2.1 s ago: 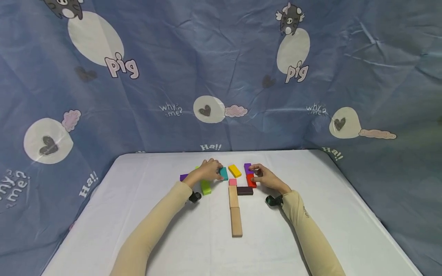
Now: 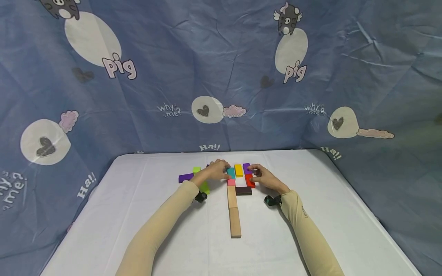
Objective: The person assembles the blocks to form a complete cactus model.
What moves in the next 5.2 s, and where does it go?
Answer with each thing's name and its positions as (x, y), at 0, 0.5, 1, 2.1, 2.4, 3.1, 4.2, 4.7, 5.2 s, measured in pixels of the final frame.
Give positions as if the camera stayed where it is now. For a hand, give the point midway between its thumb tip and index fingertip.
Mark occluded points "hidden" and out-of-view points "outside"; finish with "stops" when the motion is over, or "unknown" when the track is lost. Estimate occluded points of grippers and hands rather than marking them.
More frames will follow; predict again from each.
yellow rectangular block: (239, 170) (239, 170) (239, 170) (239, 165) (233, 161) (230, 162) stops
left hand: (226, 172) (226, 172) (228, 169) (235, 164) (229, 160) (226, 161) (226, 161) (218, 159) (207, 165)

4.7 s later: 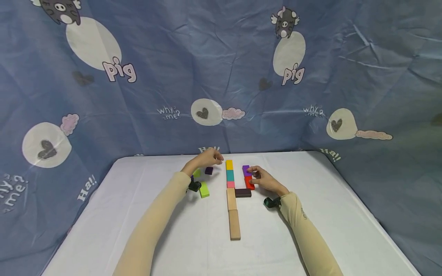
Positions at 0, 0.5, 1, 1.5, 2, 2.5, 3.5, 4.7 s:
small dark purple square block: (209, 170) (209, 170) (209, 170) (209, 171) (211, 169) (218, 161) (228, 157) (228, 158)
left hand: (218, 162) (207, 168) (205, 170) (205, 170) (208, 174) (215, 164) (223, 161) (202, 182)

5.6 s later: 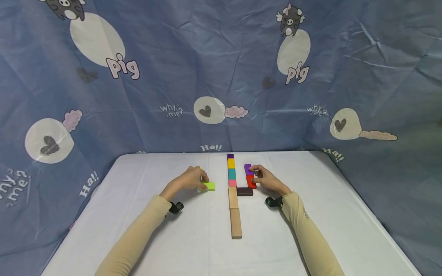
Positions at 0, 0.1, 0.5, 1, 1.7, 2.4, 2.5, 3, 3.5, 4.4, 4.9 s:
lime green rectangular block: (208, 186) (209, 186) (214, 182) (220, 179) stops
dark purple rectangular block: (186, 178) (186, 178) (186, 178) (186, 178) (186, 178) (186, 178) (186, 178) (189, 179) (193, 180) (204, 180) (209, 171)
left hand: (204, 187) (205, 186) (210, 183) (215, 178) (218, 178) (217, 177) (214, 176) (186, 175) (188, 180) (199, 178) (204, 170)

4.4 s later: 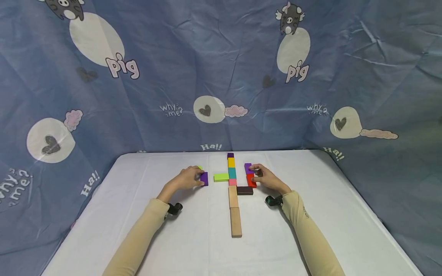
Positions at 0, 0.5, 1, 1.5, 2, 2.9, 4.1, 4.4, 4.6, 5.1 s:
dark purple rectangular block: (204, 179) (209, 170) (211, 168) stops
left hand: (199, 177) (204, 169) (207, 166) (208, 167) (208, 168) (211, 170) (211, 170) (206, 163) (199, 160) (195, 165)

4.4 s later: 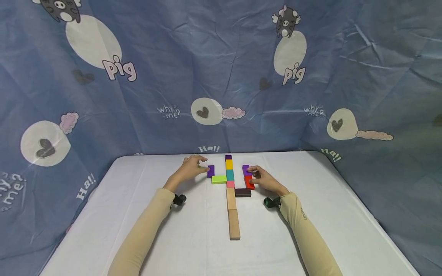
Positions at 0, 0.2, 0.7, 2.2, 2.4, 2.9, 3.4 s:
small lime green square block: hidden (197, 169) (197, 167) (204, 162) (206, 161) (210, 161) (210, 161)
left hand: (203, 165) (197, 162) (193, 167) (198, 161) (200, 160) (204, 159) (205, 160)

